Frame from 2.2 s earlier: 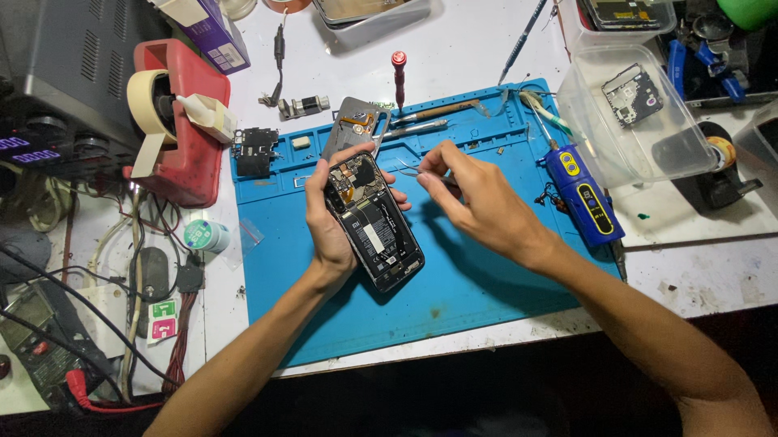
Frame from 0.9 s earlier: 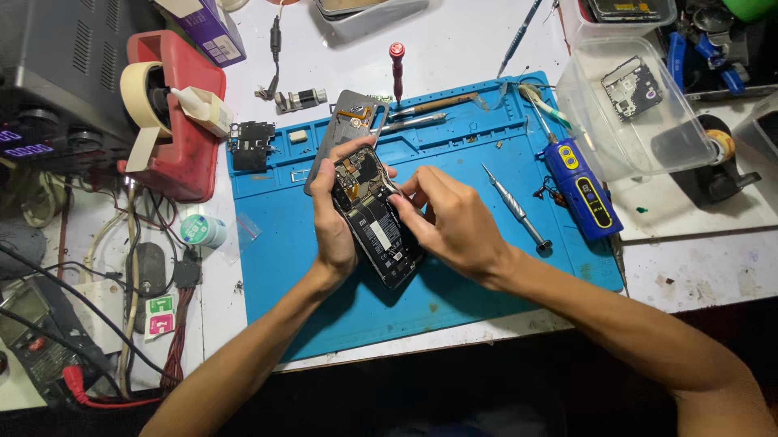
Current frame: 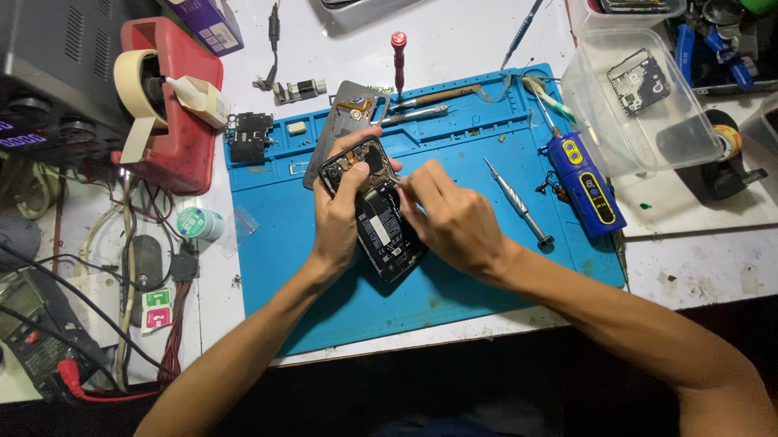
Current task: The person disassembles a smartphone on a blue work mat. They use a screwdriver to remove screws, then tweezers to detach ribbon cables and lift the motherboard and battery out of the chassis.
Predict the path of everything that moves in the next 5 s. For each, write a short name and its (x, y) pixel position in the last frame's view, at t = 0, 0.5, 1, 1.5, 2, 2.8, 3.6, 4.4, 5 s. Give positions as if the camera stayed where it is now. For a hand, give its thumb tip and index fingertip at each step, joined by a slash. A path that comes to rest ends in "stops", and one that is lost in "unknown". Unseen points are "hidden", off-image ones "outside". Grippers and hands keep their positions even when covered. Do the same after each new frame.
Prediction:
opened black smartphone: (374, 210) (375, 211) (363, 244) (372, 207) (372, 200) (385, 190) (383, 190) (375, 185) (375, 186)
curved metal tweezers: (399, 181) (434, 180) (450, 132) (414, 172) (394, 199) (403, 203) (401, 185) (397, 211) (397, 212)
phone motherboard: (368, 161) (366, 162) (364, 161) (363, 159) (349, 163) (354, 170) (352, 163) (341, 161) (341, 162)
left hand: (365, 171)/(379, 137) (365, 167)/(379, 135) (373, 190)/(392, 170) (364, 161)/(373, 140) (354, 171)/(359, 140) (375, 178)/(355, 141) (370, 174)/(358, 137) (352, 162)/(344, 137) (354, 164)/(344, 138)
right hand: (406, 190)/(410, 199) (409, 177)/(417, 176) (453, 135)/(440, 143) (416, 168)/(416, 172) (391, 211)/(394, 208) (398, 217)/(399, 214) (401, 198)/(403, 197) (393, 226)/(393, 221) (393, 229)/(393, 223)

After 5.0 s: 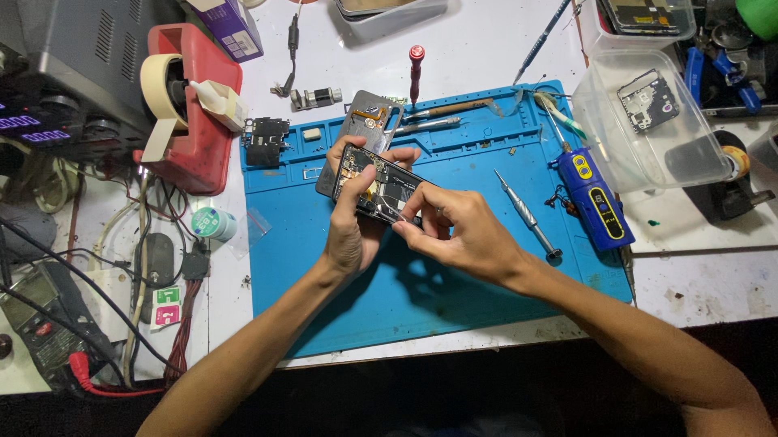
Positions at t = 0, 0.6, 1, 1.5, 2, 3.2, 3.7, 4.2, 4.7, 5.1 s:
opened black smartphone: (389, 193) (392, 193) (393, 194) (387, 227) (395, 240) (404, 258) stops
curved metal tweezers: (408, 220) (402, 218) (395, 218) (448, 156) hidden hidden (437, 170) stops
phone motherboard: (357, 169) (360, 170) (361, 170) (376, 182) (392, 195) hidden hidden hidden hidden hidden
small black camera module: hidden hidden hidden (350, 195) (368, 205) (388, 216) stops
left hand: (370, 171)/(360, 146) (374, 174)/(362, 148) (373, 175)/(361, 150) (326, 156)/(408, 169) (364, 173)/(427, 191) (396, 175)/(430, 219) (393, 176)/(417, 222) (389, 174)/(409, 226) (391, 174)/(401, 224) (396, 174)/(411, 221)
right hand: (405, 236)/(405, 230) (402, 235)/(404, 226) (399, 231)/(397, 223) (445, 167)/(450, 163) (440, 179)/(438, 158) (415, 223)/(410, 211) (416, 228)/(411, 221) (408, 225)/(413, 215) (410, 221)/(417, 228) (409, 218)/(420, 219)

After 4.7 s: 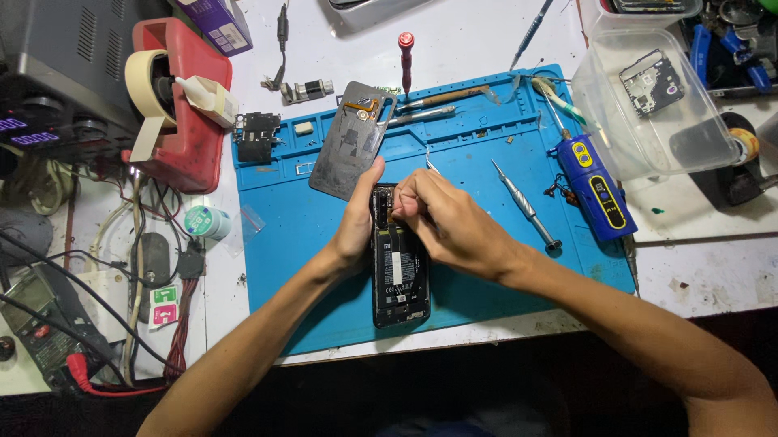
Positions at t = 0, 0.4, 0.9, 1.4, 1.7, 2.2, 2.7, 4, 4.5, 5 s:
opened black smartphone: (400, 254) (400, 254) (397, 255) (402, 257) (402, 258) (402, 256) (400, 252) (393, 237) (388, 237) (386, 233)
phone motherboard: hidden hidden hidden hidden hidden hidden (391, 202) (391, 191) (383, 190) (381, 188)
small black camera module: (382, 210) (382, 209) (380, 211) (385, 212) (384, 214) (386, 208) (398, 206) hidden (623, 97) (623, 97)
left hand: (383, 166)/(395, 218) (388, 166)/(404, 214) (389, 167)/(421, 216) (386, 174)/(409, 216) (389, 171)/(415, 222) (387, 165)/(430, 196) (379, 173)/(430, 202) (361, 154)/(438, 188) (351, 154)/(411, 189) (350, 149)/(419, 182)
right hand: (403, 215)/(410, 222) (402, 211)/(412, 212) (396, 210)/(409, 207) (403, 210)/(411, 213) (401, 210)/(407, 204) (400, 210)/(393, 181) (402, 222)/(404, 201) (641, 22)/(645, 24) (435, 190)/(417, 178) (420, 210)/(419, 192)

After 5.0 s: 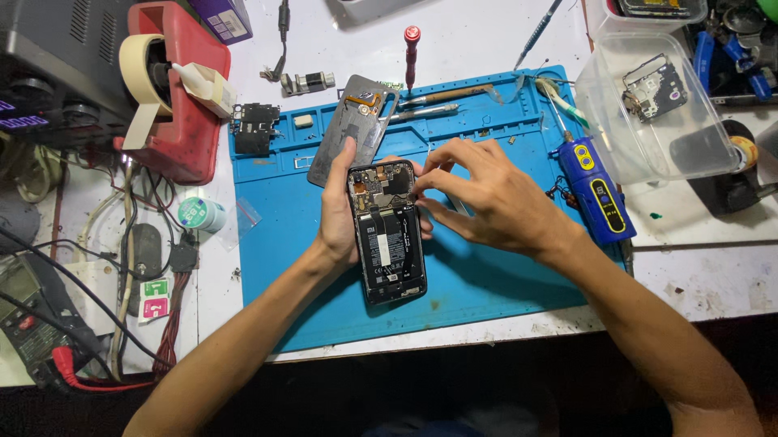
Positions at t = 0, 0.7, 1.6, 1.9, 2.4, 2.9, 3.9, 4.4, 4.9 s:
curved metal tweezers: (456, 202) (447, 167) (450, 184) (427, 190) (415, 187) (418, 191) (419, 200) (454, 180) (460, 194)
phone motherboard: (383, 186) (380, 182) (380, 182) (375, 177) (367, 172) (372, 180) stops
left hand: (353, 145)/(422, 181) (345, 147)/(423, 176) (344, 146)/(421, 176) (341, 143)/(416, 169) (332, 140)/(408, 165) (341, 144)/(414, 176) (348, 152)/(413, 185) (352, 151)/(413, 185) (350, 144)/(421, 178)
right hand: (422, 209)/(421, 191) (447, 181)/(443, 165) (437, 196)/(441, 191) (433, 201)/(437, 196) (422, 197)/(435, 201) (427, 196)/(438, 202) (422, 206)/(425, 208) (441, 190)/(449, 183) (437, 201)/(442, 199)

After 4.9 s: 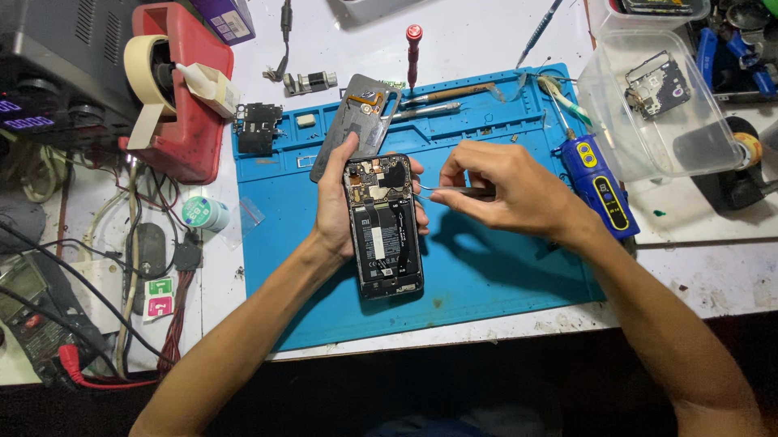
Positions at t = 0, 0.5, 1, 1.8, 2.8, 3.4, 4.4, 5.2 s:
curved metal tweezers: (462, 191) (452, 187) (436, 186) (408, 186) (412, 178) (448, 171) (456, 189) (456, 189)
silver precision screwdriver: (524, 197) (524, 197) (524, 197) (524, 197) hidden hidden (488, 164) (433, 175)
left hand: (351, 142)/(423, 176) (349, 144)/(420, 176) (354, 145)/(425, 179) (352, 145)/(422, 177) (345, 142)/(417, 177) (346, 140)/(418, 172) (365, 149)/(416, 184) (365, 150)/(424, 204)
right hand: (438, 199)/(443, 196) (436, 197)/(441, 192) (425, 195)/(431, 190) (427, 193)/(415, 186) (432, 188)/(421, 181) (441, 186)/(435, 176) (472, 175)/(471, 164) (412, 199)/(416, 189)

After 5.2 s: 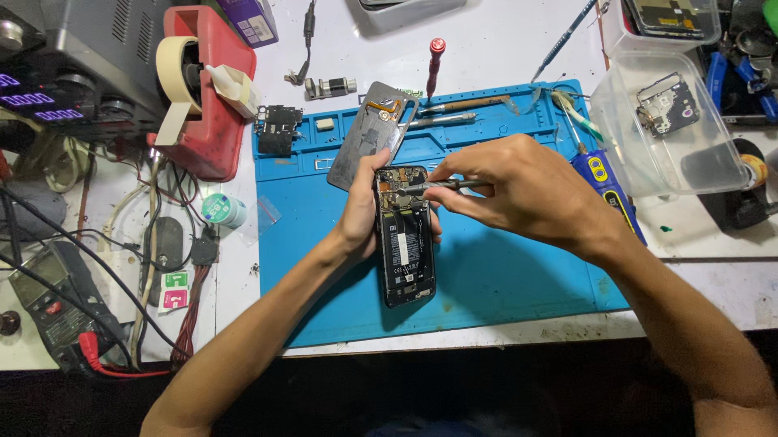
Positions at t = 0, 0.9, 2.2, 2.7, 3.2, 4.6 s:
silver precision screwdriver: (455, 185) (428, 192) (763, 140) (714, 112) hidden (464, 186)
left hand: (386, 157)/(440, 211) (388, 155)/(431, 199) (386, 158)/(435, 196) (392, 155)/(449, 188) (389, 153)/(446, 185) (372, 154)/(426, 171)
right hand: (432, 206)/(436, 197) (421, 233)/(433, 183) (717, 146)/(724, 145) (705, 125)/(723, 118) (483, 159)/(486, 138) (445, 195)/(427, 165)

